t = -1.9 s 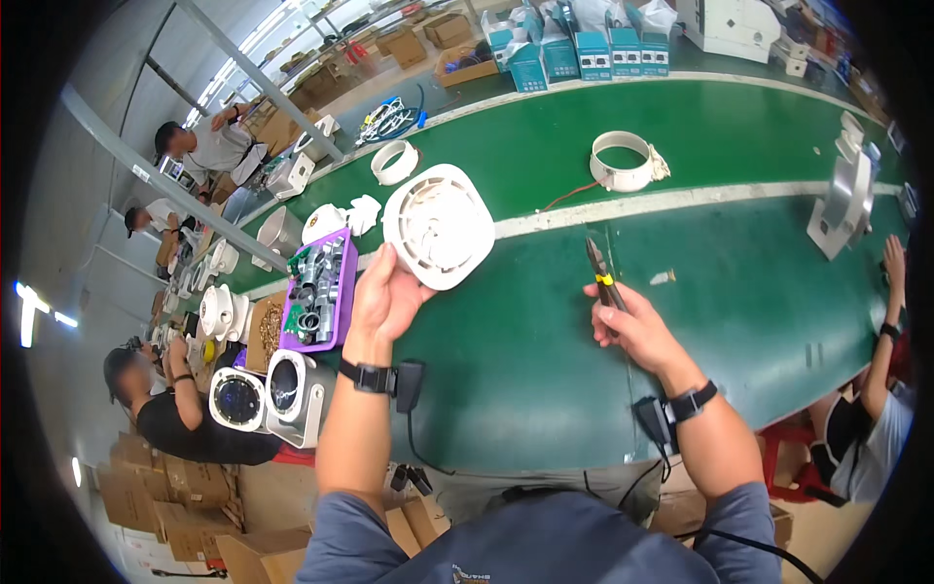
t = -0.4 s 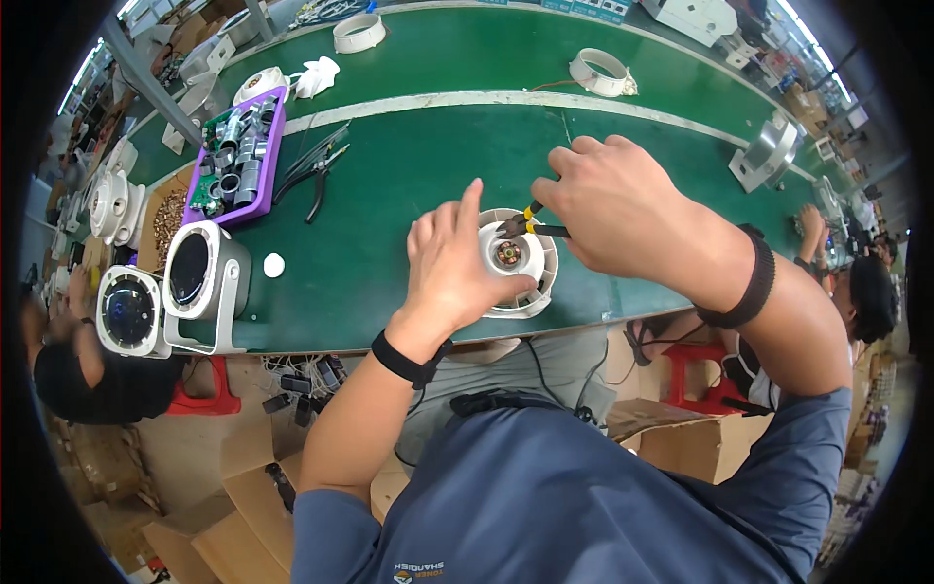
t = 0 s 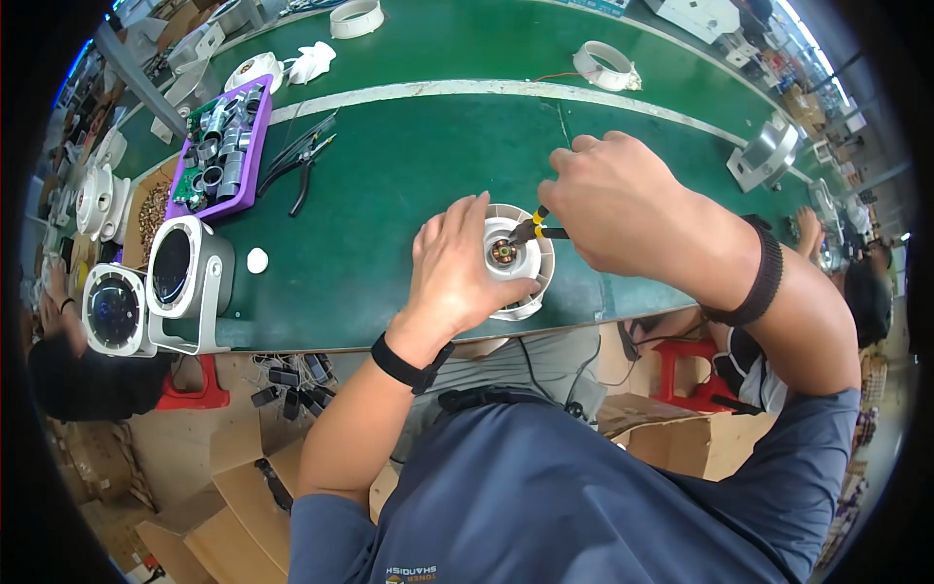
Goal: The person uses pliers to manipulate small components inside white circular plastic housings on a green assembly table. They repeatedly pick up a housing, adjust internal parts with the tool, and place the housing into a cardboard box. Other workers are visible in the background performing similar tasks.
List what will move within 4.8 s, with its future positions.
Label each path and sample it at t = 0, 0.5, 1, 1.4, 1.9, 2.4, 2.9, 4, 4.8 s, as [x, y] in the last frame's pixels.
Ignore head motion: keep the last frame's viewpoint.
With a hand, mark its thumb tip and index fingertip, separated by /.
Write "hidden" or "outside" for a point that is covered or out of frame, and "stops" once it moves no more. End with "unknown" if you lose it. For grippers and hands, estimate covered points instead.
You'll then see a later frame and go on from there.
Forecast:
yellow and black pliers: [537, 226] [534, 221] [532, 226] [535, 212] [538, 217] [546, 216] [543, 210] [562, 249] [602, 258]
white round vented housing: [508, 261] [508, 258] [509, 260] [493, 239] [456, 200] [461, 204] [449, 189] [469, 170] [476, 171]
small copper-wound motor: [504, 251] [504, 252] [502, 253] [497, 233] [476, 208] [470, 211] [470, 199] [483, 202] [533, 192]
left hand: [521, 286]/[477, 195] [528, 282]/[485, 199] [528, 280]/[490, 199] [506, 259]/[430, 170] [452, 220]/[422, 189] [448, 219]/[423, 189] [440, 202]/[415, 181] [460, 196]/[433, 156] [481, 194]/[449, 160]
right hand: [586, 215]/[588, 213] [590, 213]/[584, 207] [583, 221]/[583, 217] [587, 211]/[583, 201] [571, 255]/[573, 204] [577, 250]/[586, 215] [570, 245]/[582, 223] [574, 287]/[576, 268] [604, 295]/[589, 279]

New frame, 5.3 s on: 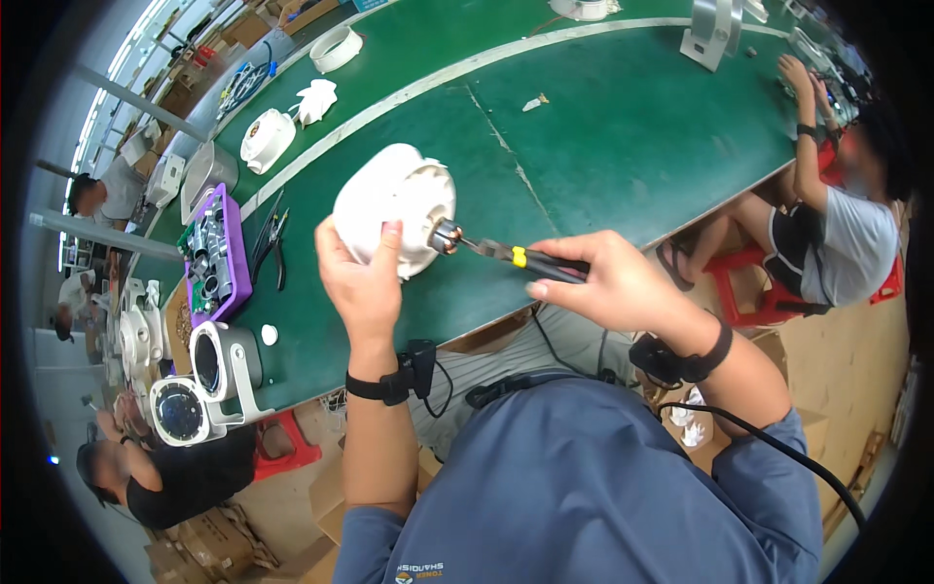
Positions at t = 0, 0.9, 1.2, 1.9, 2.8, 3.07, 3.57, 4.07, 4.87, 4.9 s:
yellow and black pliers: [520, 257] [785, 211] [779, 145] [619, 161] [552, 20] [566, 61] [591, 61] [585, 61] stops
white round vented housing: [394, 210] [368, 207] [433, 184] [574, 218] outside outside stops
small copper-wound motor: [445, 237] [776, 168] [719, 77] stops
left hand: [385, 219]/[355, 212] [336, 215]/[329, 204] [430, 210]/[390, 182] [549, 285]/[562, 244] [408, 312]/[389, 293] [410, 308]/[395, 298] [409, 295]/[400, 291] stops
right hand: [539, 292]/[534, 259] [782, 234]/[776, 233] [773, 174]/[768, 160] [608, 214]/[626, 178] [535, 40]/[555, 37] [553, 81]/[563, 67] [575, 79]/[581, 69] stops

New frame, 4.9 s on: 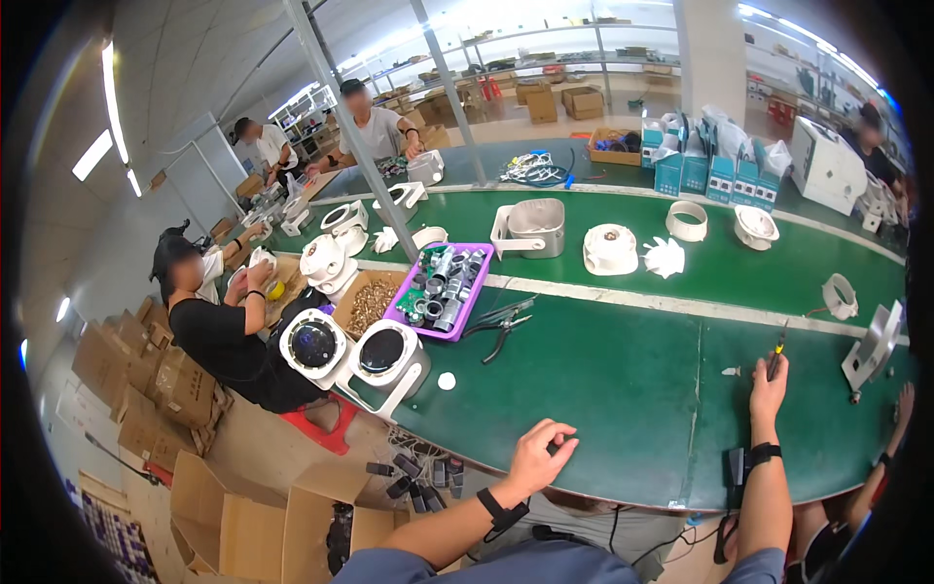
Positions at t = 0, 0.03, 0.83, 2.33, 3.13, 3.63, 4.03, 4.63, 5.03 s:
yellow and black pliers: [778, 349] [778, 349] [779, 350] [715, 338] [711, 331] stops
left hand: [573, 440]/[572, 431] [572, 440]/[571, 432] [552, 440]/[569, 427] [541, 439]/[556, 428] [541, 437]/[556, 425] [537, 439]/[553, 425] [536, 438]/[555, 425] stops
right hand: [764, 360]/[772, 355] [763, 360]/[771, 355] [763, 361]/[771, 355] [698, 351]/[707, 342] stops

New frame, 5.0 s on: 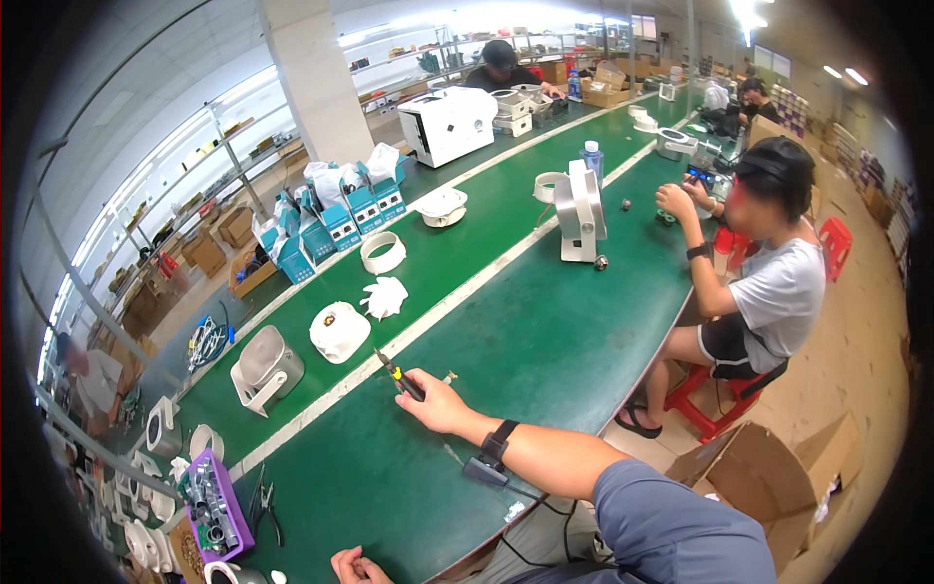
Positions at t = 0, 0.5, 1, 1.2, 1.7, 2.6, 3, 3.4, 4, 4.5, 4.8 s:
yellow and black pliers: [397, 375] [395, 376] [417, 357] [423, 356] [423, 362] [444, 345] [441, 241] [428, 245] [414, 258] [414, 260] [509, 266]
white round vented housing: [339, 331] [339, 331] [339, 331] [339, 331] [362, 308] [371, 399] [380, 470] stops
white plastic fan blade: [384, 296] [384, 296] [384, 296] [384, 296] [384, 296] [384, 296] [384, 296] [384, 282] [371, 303] [371, 297] [428, 323]
left hand: [362, 562]/[360, 550] [368, 560]/[371, 560] outside/[347, 559] [328, 509]/[313, 477] [385, 334]/[363, 304] [390, 420]/[370, 363] [337, 432]/[314, 409] [339, 439]/[314, 427] [337, 438]/[313, 428] [335, 439]/[313, 427] [327, 434]/[309, 425]
right hand: [397, 398]/[403, 386] [396, 398]/[402, 382] [410, 383]/[413, 371] [415, 381]/[419, 369] [412, 383]/[419, 370] [429, 369]/[433, 359] [430, 266]/[448, 253] [421, 275]/[442, 251] [416, 279]/[426, 265] [415, 285]/[425, 273] [492, 306]/[501, 289]

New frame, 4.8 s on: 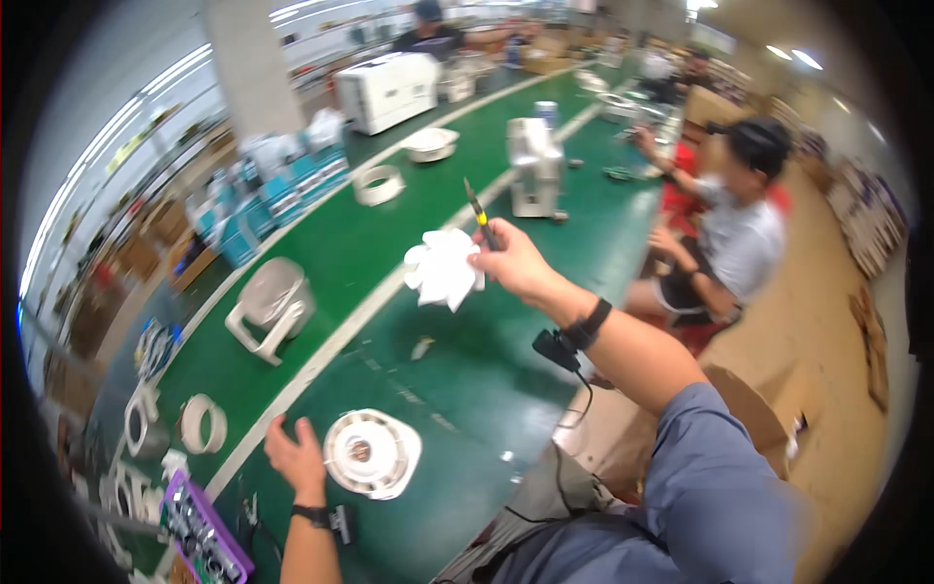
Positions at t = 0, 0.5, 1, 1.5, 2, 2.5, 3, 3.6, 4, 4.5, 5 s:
yellow and black pliers: [482, 219] [728, 398] [645, 379] [455, 485] [432, 460] [445, 471] [468, 497] [457, 494] [462, 482] [443, 494] [431, 498]
white round vented housing: [371, 454] [371, 454] [413, 492] [414, 501] [425, 509] [411, 525] [399, 520] [395, 511] [383, 508] stops
small copper-wound motor: [360, 451] [360, 451] [397, 497] [404, 504] [421, 511] [430, 526] [427, 521] [427, 509] [412, 505] [405, 505] [403, 516]
white plastic fan blade: [444, 269] [728, 425] hidden hidden hidden hidden hidden hidden hidden hidden hidden
left hand: [300, 425]/[279, 419] [300, 420]/[287, 398] [433, 501]/[358, 453] [436, 510]/[352, 491] [442, 517]/[377, 493] [393, 534]/[356, 508] [390, 531]/[348, 505] [392, 527]/[337, 504] [385, 528]/[349, 519] [372, 526]/[339, 513] [360, 517]/[335, 504]
right hand: [468, 261]/[474, 243] [733, 415]/[736, 402] [646, 410]/[641, 388] [491, 485]/[460, 459] [434, 491]/[433, 458] [455, 501]/[447, 467] [507, 499]/[487, 478] [499, 484]/[491, 476] [495, 484]/[482, 462] [480, 482]/[454, 462] [467, 484]/[433, 465]

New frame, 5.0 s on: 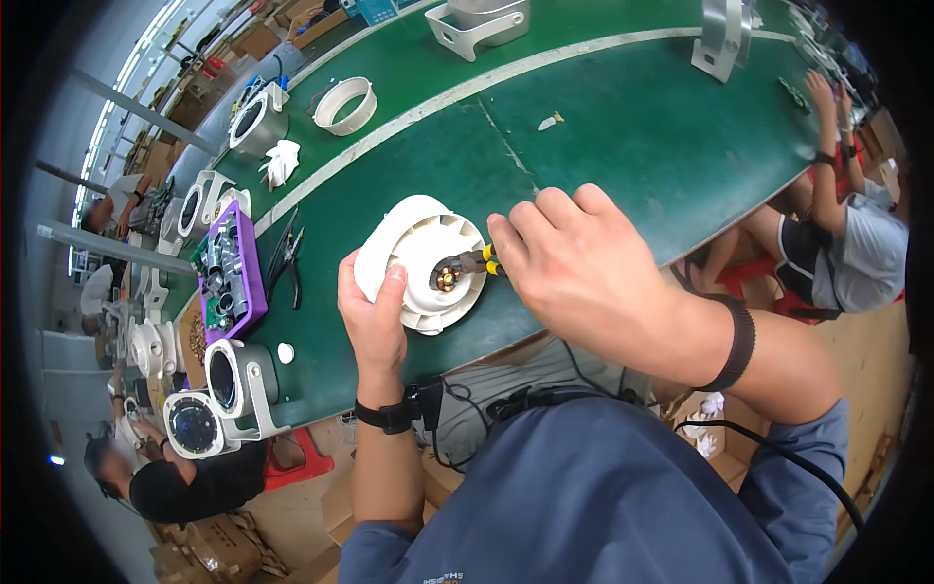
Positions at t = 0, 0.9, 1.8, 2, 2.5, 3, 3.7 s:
yellow and black pliers: [489, 260] [496, 258] [488, 252] [484, 246] [482, 209] [578, 203] [747, 181]
white round vented housing: [422, 264] [430, 259] [433, 252] [432, 240] [407, 207] [293, 233] [460, 215]
small copper-wound motor: [445, 276] [448, 272] [459, 266] [454, 255] [438, 223] [523, 200] [724, 160]
left hand: [397, 267]/[378, 247] [401, 261]/[382, 243] [411, 251]/[388, 233] [410, 245]/[380, 230] [389, 206]/[360, 212] [267, 235]/[268, 243] [446, 196]/[452, 194]
right hand: [538, 261]/[511, 219] [545, 272]/[524, 224] [538, 258]/[527, 224] [538, 253]/[535, 234] [529, 226]/[531, 206] [595, 239]/[598, 215] [749, 223]/[743, 189]

